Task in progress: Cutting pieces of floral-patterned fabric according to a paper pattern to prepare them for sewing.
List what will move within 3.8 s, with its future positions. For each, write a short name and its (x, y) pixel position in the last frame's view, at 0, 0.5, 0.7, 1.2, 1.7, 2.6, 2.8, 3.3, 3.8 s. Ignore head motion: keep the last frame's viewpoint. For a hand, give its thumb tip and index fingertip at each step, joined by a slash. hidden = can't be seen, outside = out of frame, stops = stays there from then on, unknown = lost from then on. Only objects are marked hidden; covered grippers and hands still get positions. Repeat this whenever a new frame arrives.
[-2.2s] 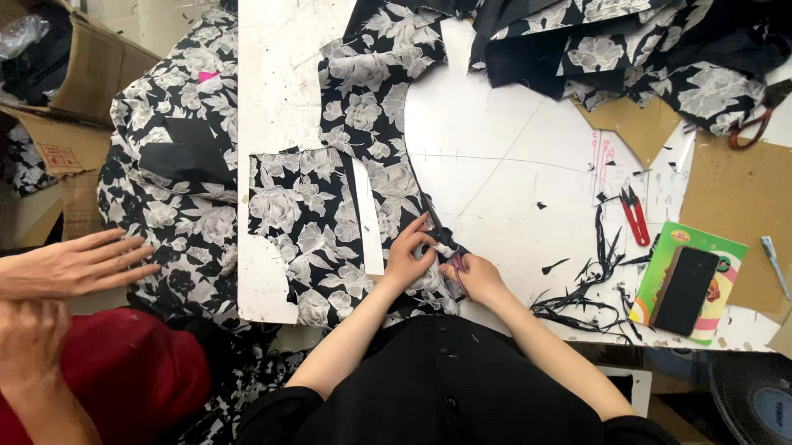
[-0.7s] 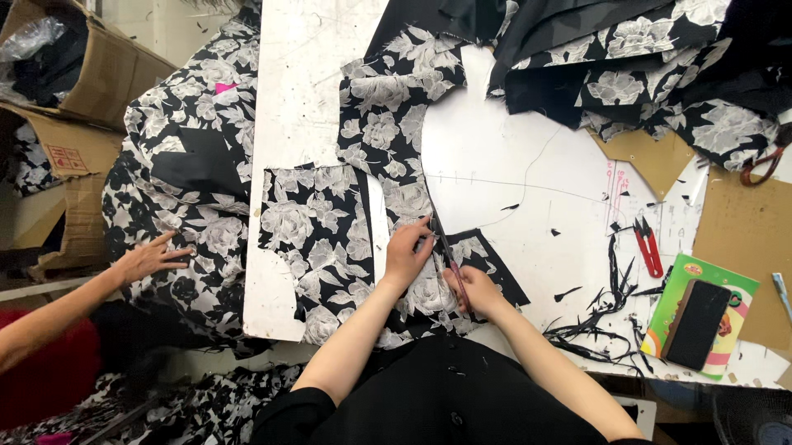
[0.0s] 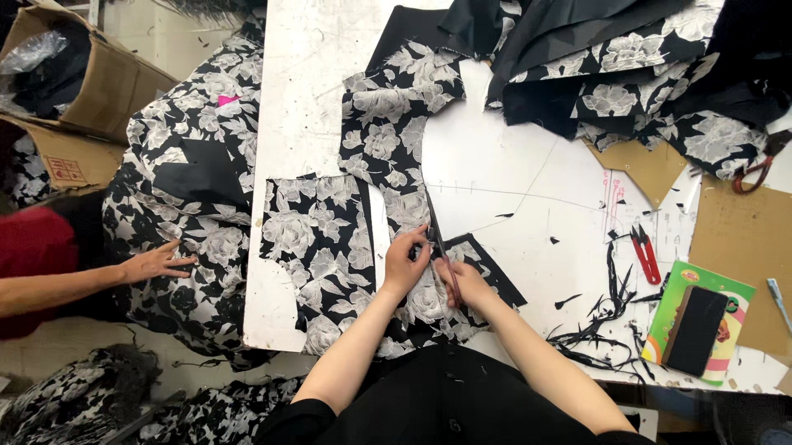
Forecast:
large purple-handled scissors: (445, 262) (435, 249) (436, 247) (504, 225) (549, 263) stops
floral fabric piece with black lining: (390, 216) (389, 219) (390, 219) (393, 222) (378, 224) (407, 246) (392, 235) (393, 243) (381, 267)
left hand: (428, 245)/(426, 244) (426, 244)/(423, 243) (426, 244)/(423, 243) (426, 225)/(426, 213) (416, 215)/(408, 186) (272, 246)/(269, 229) (284, 259)/(311, 265) (345, 269)/(336, 257) (269, 306)/(288, 296)
right hand: (432, 262)/(441, 281) (423, 247)/(432, 266) (422, 244)/(432, 265) (502, 267)/(517, 261) (663, 339)/(700, 349) (448, 319)/(437, 284) (459, 335)/(449, 302) (419, 235)/(433, 215) (443, 256)/(434, 217)

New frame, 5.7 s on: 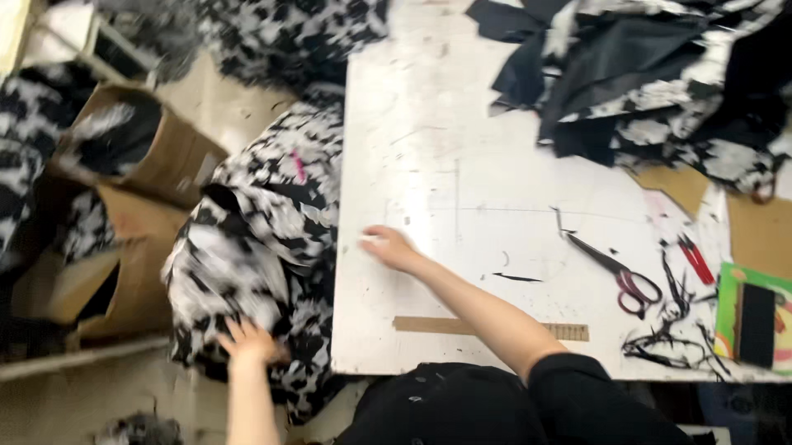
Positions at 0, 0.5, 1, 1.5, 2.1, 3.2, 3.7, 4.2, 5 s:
large purple-handled scissors: (616, 271) (598, 271) (647, 286) stops
floral fabric piece with black lining: hidden (625, 87) (646, 72) (514, 230) (418, 246) (446, 73) (419, 149) outside (465, 203)
left hand: (290, 326)/(261, 316) (490, 218)/(488, 200) (570, 135)/(576, 130) (462, 299)/(463, 296) (432, 319)/(446, 288) (249, 52)/(267, 41) (259, 78)/(289, 65) (192, 51)/(206, 4) (423, 225)/(412, 206)
right hand: (362, 242)/(366, 230) (590, 277)/(601, 268) (645, 254)/(660, 250) (528, 213)/(533, 215) (454, 275)/(461, 280) (682, 100)/(680, 85) (558, 198)/(550, 193) (734, 100)/(775, 44) (514, 300)/(525, 305)

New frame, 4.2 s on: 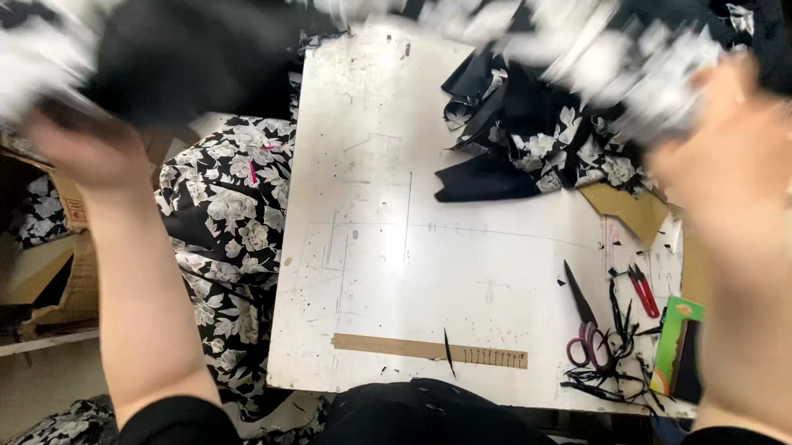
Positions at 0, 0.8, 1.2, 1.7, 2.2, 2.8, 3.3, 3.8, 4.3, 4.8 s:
floral fabric piece with black lining: (384, 31) (407, 222) (420, 207) (416, 185) (414, 173) (414, 200) (408, 208) (415, 211) (415, 212) (414, 202)
pile of black and floral fabric pieces: (582, 117) (582, 117) (607, 89) (594, 131) stops
left hand: (21, 83)/(33, 29) (369, 238)/(359, 217) (385, 194)/(369, 177) (409, 185)/(397, 161) (396, 169)/(382, 145) (415, 190)/(411, 164) (392, 266)/(386, 276) (408, 277)/(398, 276) (392, 280)/(362, 273) (438, 250)/(422, 216)
right hand: (664, 150)/(710, 93) (454, 322)/(467, 326) (549, 175)/(556, 172) (402, 166)/(421, 176) (461, 106)/(473, 103) (422, 333)/(418, 320) (493, 285)/(497, 283) (505, 279)/(508, 265) (496, 300)/(501, 280) (570, 344)/(596, 339)

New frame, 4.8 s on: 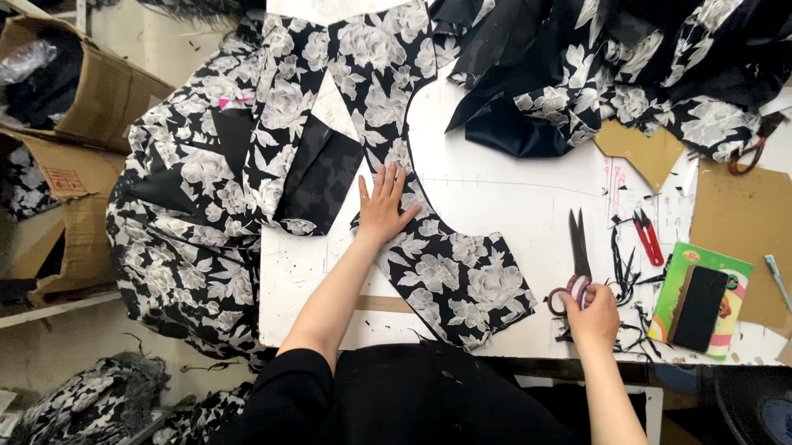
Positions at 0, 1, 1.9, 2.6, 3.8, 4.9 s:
large purple-handled scissors: (579, 272) (447, 232) (425, 214) (407, 196) (382, 170) (558, 265)
floral fabric piece with black lining: (390, 155) (385, 150) (380, 146) (379, 144) (376, 142) (347, 234)
left hand: (422, 206)/(403, 170) (426, 224)/(396, 168) (421, 224)/(395, 169) (410, 222)/(394, 169) (397, 224)/(394, 171) (283, 267)/(249, 220)
right hand: (561, 295)/(589, 289) (447, 262)/(461, 263) (405, 237)/(433, 253) (399, 217)/(418, 240) (373, 178)/(391, 212) (535, 290)/(555, 282)

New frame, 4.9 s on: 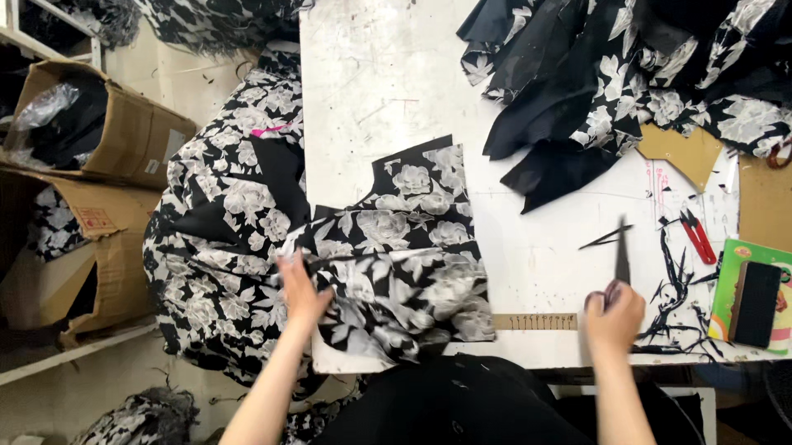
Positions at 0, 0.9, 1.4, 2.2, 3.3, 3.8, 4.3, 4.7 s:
large purple-handled scissors: (620, 272) (641, 289) stops
floral fabric piece with black lining: (396, 253) (386, 270) (391, 301) (408, 333) (357, 306) (399, 303) (427, 240) (396, 214)
left hand: (335, 291)/(300, 246) (438, 262)/(427, 230) (456, 281)/(456, 252) (446, 326)/(444, 316) (462, 299)/(470, 294) (449, 301)/(474, 295) (406, 214)/(406, 209) (364, 176)/(360, 156)
right hand: (592, 298)/(613, 289) (450, 329)/(446, 287) (410, 251)/(423, 247) (500, 309)/(504, 306) (506, 311)/(504, 305) (562, 293)/(535, 244) (567, 130)/(595, 120) (431, 253)/(431, 243)

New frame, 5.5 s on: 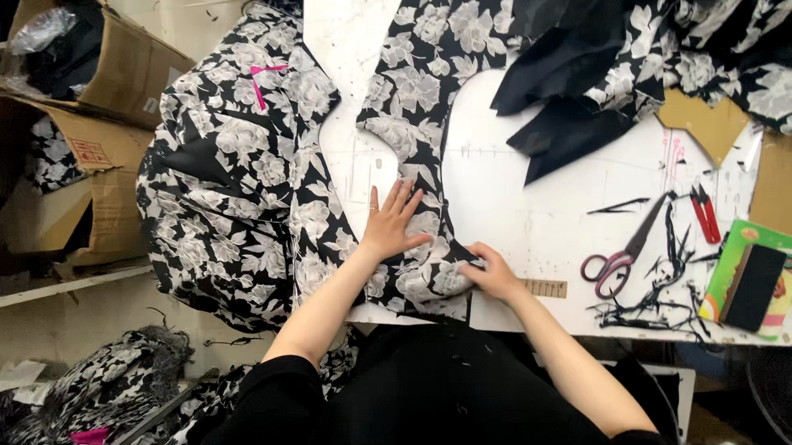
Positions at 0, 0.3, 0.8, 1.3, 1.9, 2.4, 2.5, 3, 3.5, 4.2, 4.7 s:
large purple-handled scissors: (629, 251) (629, 251) (629, 251) (629, 251) (638, 260) (572, 265) (566, 260) (529, 263) (521, 272) (499, 275) (496, 267)
floral fabric piece with black lining: (402, 204) (402, 215) (412, 226) (421, 225) (429, 226) stops
left hand: (432, 239)/(423, 191) (432, 242)/(422, 193) (453, 255)/(443, 206) (455, 245)/(454, 216) (495, 285)/(493, 262) (487, 282)/(496, 269) (488, 279)/(496, 270) (483, 280)/(496, 267) (475, 278)/(494, 269) (467, 277)/(488, 271) (464, 278)/(480, 276)
right hand: (455, 271)/(464, 262) (459, 277)/(462, 265) (504, 269)/(521, 243) (507, 249)/(527, 246) (613, 291)/(635, 282) (589, 292)/(593, 286) (587, 289)/(585, 279) (542, 299)/(546, 289) (527, 304)/(539, 304) (484, 298)/(501, 310) (474, 282)/(498, 299)

